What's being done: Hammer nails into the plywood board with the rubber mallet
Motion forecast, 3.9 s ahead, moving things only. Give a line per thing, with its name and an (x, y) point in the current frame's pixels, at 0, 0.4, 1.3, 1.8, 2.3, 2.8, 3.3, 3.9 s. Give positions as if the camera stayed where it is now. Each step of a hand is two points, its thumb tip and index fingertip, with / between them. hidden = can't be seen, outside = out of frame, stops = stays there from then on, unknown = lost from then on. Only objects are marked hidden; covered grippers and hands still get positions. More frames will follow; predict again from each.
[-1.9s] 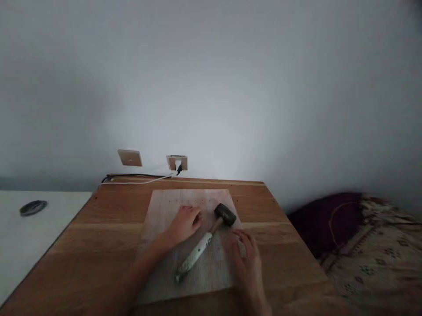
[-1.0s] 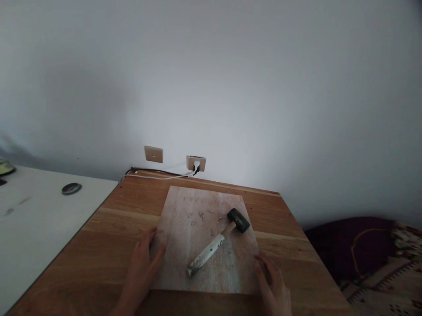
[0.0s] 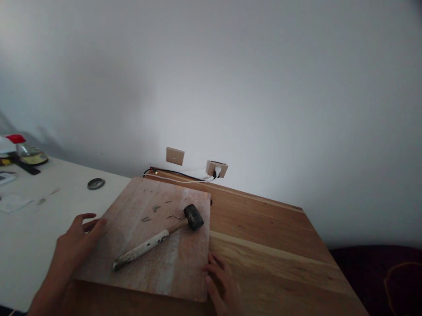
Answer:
plywood board: (156, 233) (155, 234) (220, 273) (218, 269) (216, 266) (223, 252) (226, 257) (226, 257)
rubber mallet with white handle: (165, 233) (165, 233) (236, 273) (258, 289) (262, 276) (265, 266) (263, 267) (299, 253)
left hand: (99, 217)/(93, 220) (108, 220)/(101, 219) (170, 255)/(171, 240) (182, 307)/(193, 275) outside/(226, 288) outside/(227, 275) (206, 242)/(210, 232) (207, 234)/(208, 235)
right hand: (209, 277)/(203, 270) (205, 268)/(205, 250) (243, 286)/(238, 265) (251, 284)/(245, 274) unknown

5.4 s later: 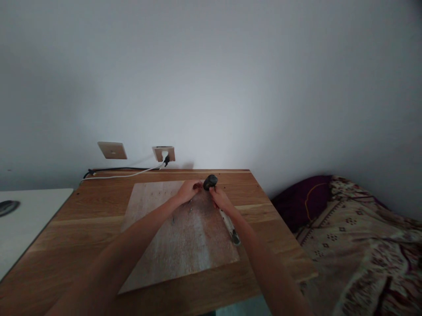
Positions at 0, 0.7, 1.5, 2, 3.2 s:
left hand: (200, 190)/(203, 188) (189, 181)/(189, 181) (203, 199)/(201, 199) (199, 190)/(202, 188) (200, 192)/(204, 183)

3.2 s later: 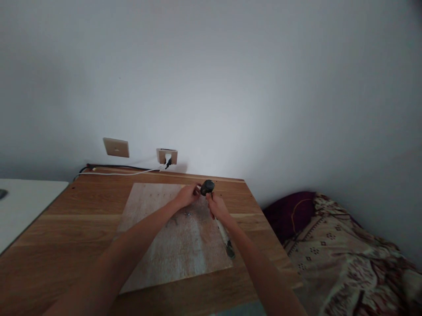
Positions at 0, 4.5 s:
rubber mallet with white handle: (215, 212) (208, 224)
left hand: (197, 197)/(202, 188) (183, 196)/(188, 193)
right hand: (207, 195)/(205, 201) (200, 202)/(197, 207)

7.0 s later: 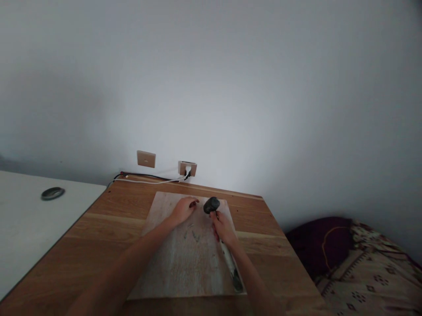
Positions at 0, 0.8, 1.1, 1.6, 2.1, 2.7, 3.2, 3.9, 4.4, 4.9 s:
rubber mallet with white handle: (221, 236) (217, 236) (217, 240) (217, 241) (214, 236) (205, 228) (218, 241) (210, 236) (201, 226) (200, 225)
small metal nail: hidden hidden hidden (185, 235) (185, 235) (185, 235) (186, 237) (183, 202) stops
left hand: (194, 207)/(199, 205) (190, 224)/(195, 216) (190, 221)/(194, 222) (186, 205)/(189, 204) (187, 206)/(191, 206) (183, 208)/(190, 198) (185, 240)/(184, 245) (181, 205)/(183, 204) (180, 206)/(185, 200) (179, 207)/(184, 198)
right hand: (211, 211)/(209, 219) (205, 213)/(204, 221) (206, 218)/(205, 226) (206, 217)/(206, 226) (202, 214)/(202, 221) (194, 208)/(194, 214) (205, 219)/(208, 226) (198, 212)/(200, 221) (188, 204)/(190, 211) (187, 205)/(188, 212)

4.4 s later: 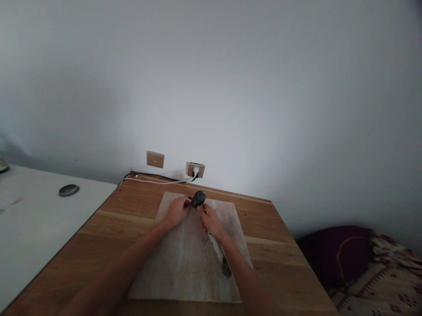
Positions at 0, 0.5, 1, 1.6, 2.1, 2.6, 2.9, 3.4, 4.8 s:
rubber mallet with white handle: (210, 228) (208, 228) (221, 233) (214, 234) (207, 227) (202, 228) (210, 228) (224, 237) (200, 228)
small metal nail: (203, 239) (204, 239) (205, 240) (186, 200) (185, 203) (183, 202) hidden hidden hidden
small metal nail: hidden hidden hidden hidden hidden hidden hidden (205, 238) (178, 203)
left hand: (188, 207)/(193, 201) (187, 208)/(192, 199) (204, 248)/(204, 249) (183, 204)/(188, 203) (184, 206)/(187, 204) (180, 206)/(187, 197) (184, 211)/(189, 201) (202, 238)/(201, 242) (178, 205)/(183, 198)
right hand: (196, 205)/(199, 213) (195, 207)/(196, 213) (211, 208)/(210, 215) (204, 209)/(203, 216) (193, 204)/(195, 212) (187, 207)/(190, 213) (198, 205)/(199, 212) (214, 212)/(213, 218) (187, 204)/(189, 212)

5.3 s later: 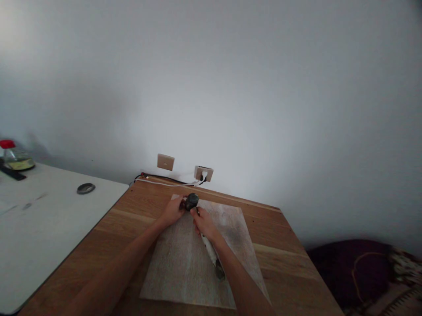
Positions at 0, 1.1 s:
plywood board: (203, 250) (232, 252)
rubber mallet with white handle: (203, 231) (238, 250)
left hand: (182, 210)/(189, 199) (195, 263)/(198, 249)
right hand: (188, 209)/(193, 216) (264, 294)/(260, 278)

